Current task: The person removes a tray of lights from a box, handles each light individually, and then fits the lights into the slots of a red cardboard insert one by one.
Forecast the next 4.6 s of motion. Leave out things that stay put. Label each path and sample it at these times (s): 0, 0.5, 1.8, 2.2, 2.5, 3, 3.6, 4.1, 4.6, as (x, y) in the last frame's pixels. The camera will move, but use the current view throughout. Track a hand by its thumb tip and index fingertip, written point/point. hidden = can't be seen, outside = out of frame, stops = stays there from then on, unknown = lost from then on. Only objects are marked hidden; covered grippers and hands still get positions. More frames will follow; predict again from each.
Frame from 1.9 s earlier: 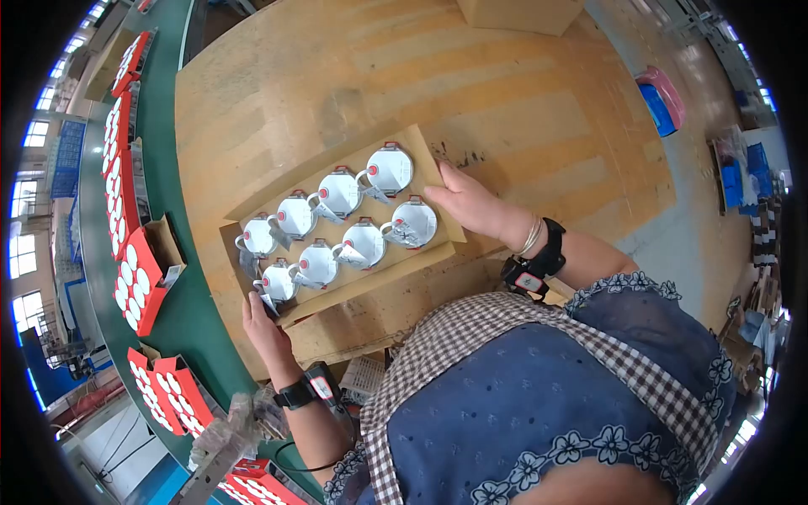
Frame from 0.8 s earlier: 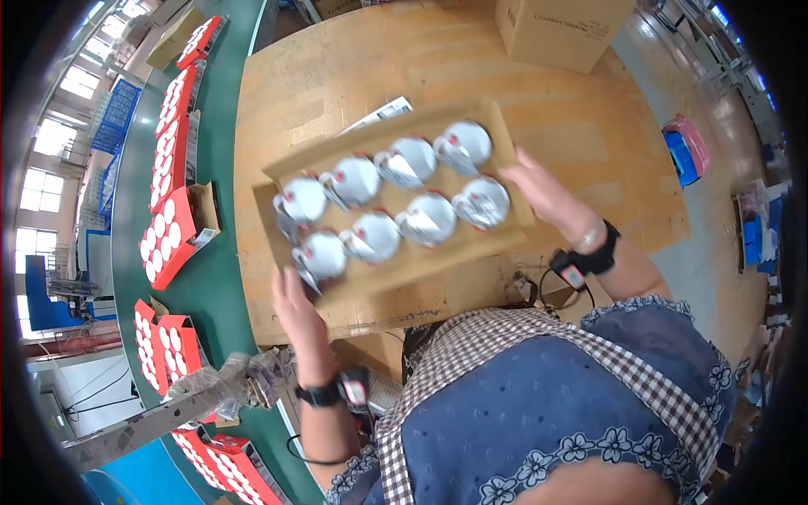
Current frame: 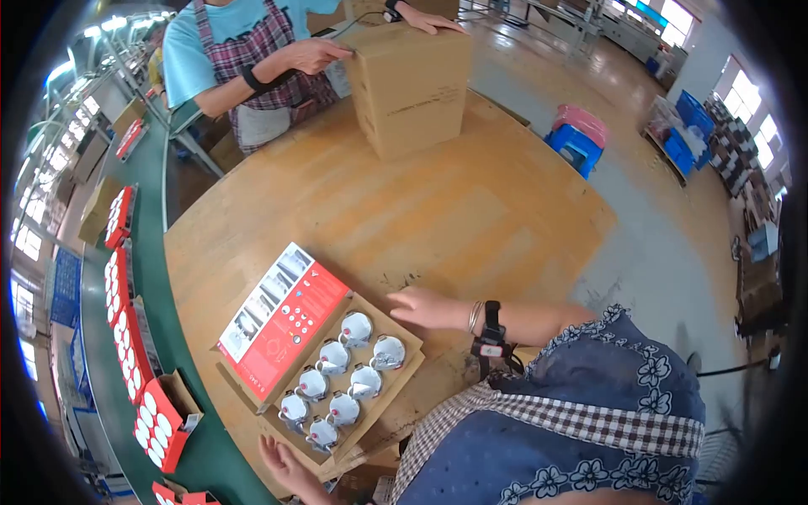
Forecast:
left hand: (279, 444)/(260, 438) (459, 384)/(466, 308) (409, 283)/(430, 223) (266, 308)/(267, 274) (217, 319)/(186, 292) (226, 304)/(202, 282) (282, 303)/(287, 281) stops
right hand: (394, 315)/(390, 298) (473, 262)/(472, 247) (480, 256)/(478, 235) (481, 258)/(477, 235) (483, 256)/(477, 235) (485, 257)/(480, 234) (497, 263)/(491, 240) stops

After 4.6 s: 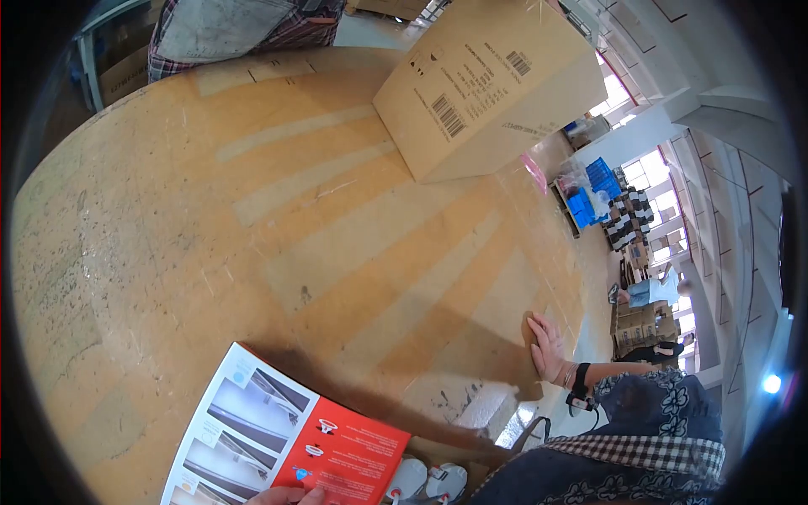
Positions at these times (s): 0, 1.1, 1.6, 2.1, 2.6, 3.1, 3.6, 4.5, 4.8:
cardboard tray of eight white lights: (432, 477) (432, 477) (432, 477) (432, 477) (432, 477) (432, 477) (432, 477) outside outside
left hand: outside/(318, 493) outside/(313, 498) outside/(307, 501) outside outside unknown
right hand: (531, 348)/(530, 320) (533, 347)/(532, 320) (532, 346)/(532, 319) (532, 345)/(533, 321) (532, 344)/(534, 320) (519, 345)/(525, 318) (509, 385)/(511, 350) (455, 455)/(445, 431) (468, 439)/(464, 433)

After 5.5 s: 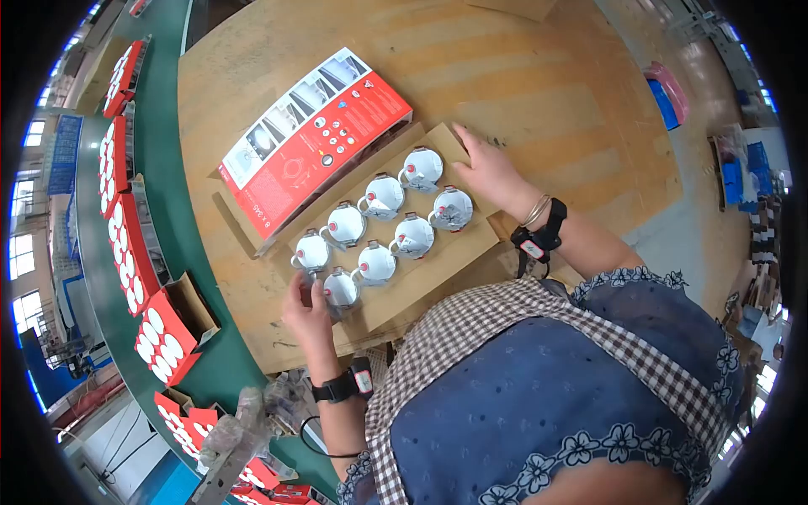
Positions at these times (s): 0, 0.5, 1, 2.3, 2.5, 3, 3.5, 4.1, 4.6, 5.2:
cardboard tray of eight white lights: (380, 230) (386, 225) (383, 241) (374, 253) stops
left hand: (316, 284)/(304, 275) (397, 247)/(398, 234) (417, 221)/(414, 201) (419, 244)/(415, 232) (433, 267)/(432, 245) (422, 273)/(427, 266) (418, 285)/(423, 277) (425, 280)/(429, 262) (414, 283)/(420, 270) (382, 266)/(382, 249)
right hand: (458, 161)/(455, 134) (449, 150)/(439, 144) (442, 187)/(428, 185) (447, 237)/(435, 199) (461, 256)/(441, 220) (462, 259)/(445, 237) (461, 261)/(447, 238) (456, 256)/(443, 236) (409, 234)/(402, 210) (405, 229)/(395, 213)

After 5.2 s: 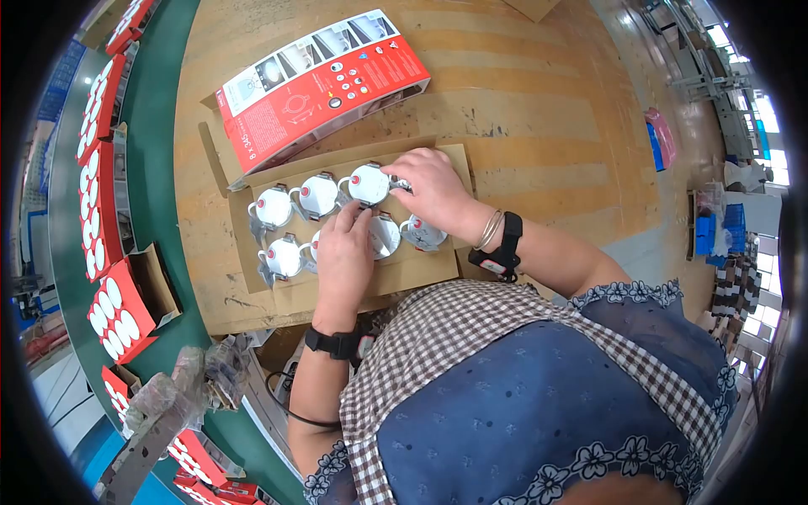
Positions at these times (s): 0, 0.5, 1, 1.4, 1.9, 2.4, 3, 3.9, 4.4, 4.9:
left hand: (362, 233)/(366, 211) (378, 252)/(375, 233) (374, 266)/(369, 253) (372, 265)/(369, 253) (373, 265)/(370, 255) (313, 265)/(309, 256) (266, 257)/(249, 243) (263, 258)/(262, 243) (266, 259)/(269, 245) (270, 259)/(271, 245)
right hand: (395, 191)/(386, 173) (400, 209)/(392, 191) (406, 239)/(404, 227) (403, 235)/(404, 226) (402, 234)/(406, 229) (362, 202)/(359, 194) (353, 196)/(347, 175) (366, 241)/(361, 232) (315, 248)/(318, 243) (316, 266)/(320, 242)

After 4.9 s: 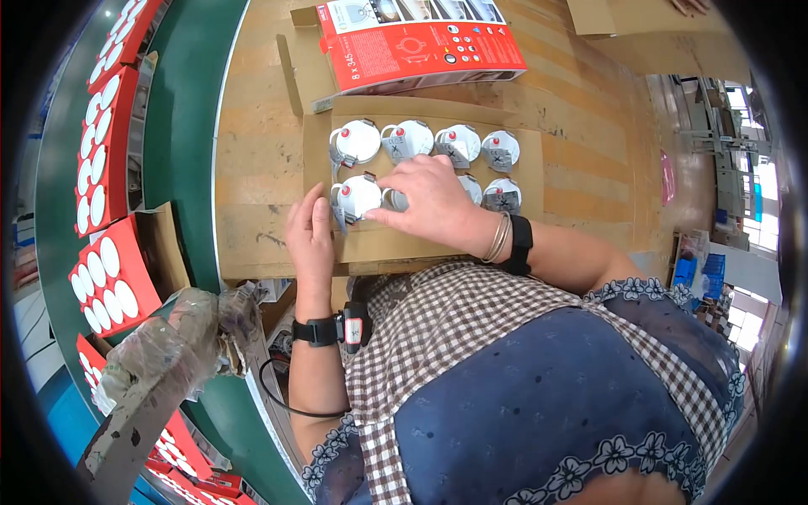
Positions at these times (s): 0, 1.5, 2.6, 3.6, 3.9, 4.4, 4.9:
left hand: (320, 200)/(320, 188) (367, 192)/(357, 192) (371, 191)/(359, 195) (374, 193)/(361, 197) (376, 194)/(363, 198) (379, 195)/(366, 199) (383, 195)/(369, 199)
right hand: (379, 214)/(385, 190) (402, 201)/(402, 187) (402, 199)/(409, 192) (409, 205)/(412, 196) (411, 206)/(414, 197) (414, 207)/(416, 203) (418, 207)/(420, 203)

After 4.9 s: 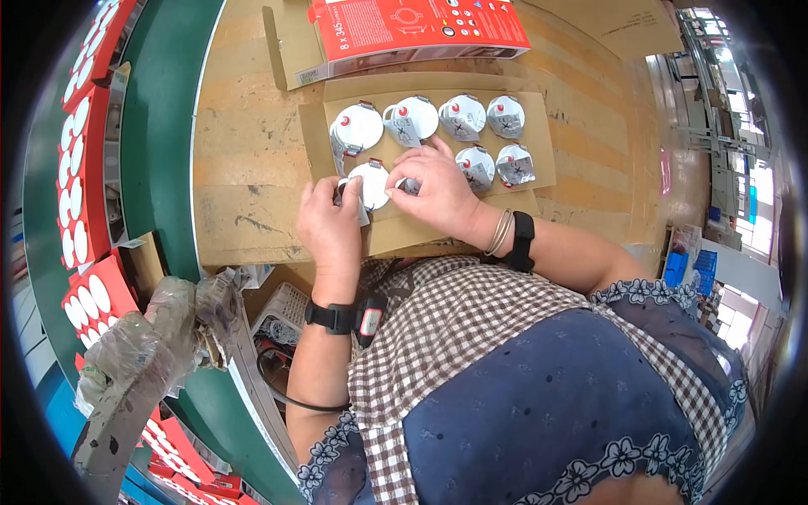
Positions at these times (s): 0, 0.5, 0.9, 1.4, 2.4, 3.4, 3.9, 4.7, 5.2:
left hand: (355, 181)/(339, 186) (358, 182)/(344, 186) (361, 182)/(345, 188) (345, 144)/(324, 123) (365, 145)/(349, 133) (369, 148)/(355, 138) unknown
right hand: (394, 193)/(396, 189) (398, 194)/(401, 187) (404, 182)/(406, 179) (393, 128)/(394, 101) (401, 141)/(402, 125) (403, 145)/(404, 129) (404, 147)/(405, 132) stops

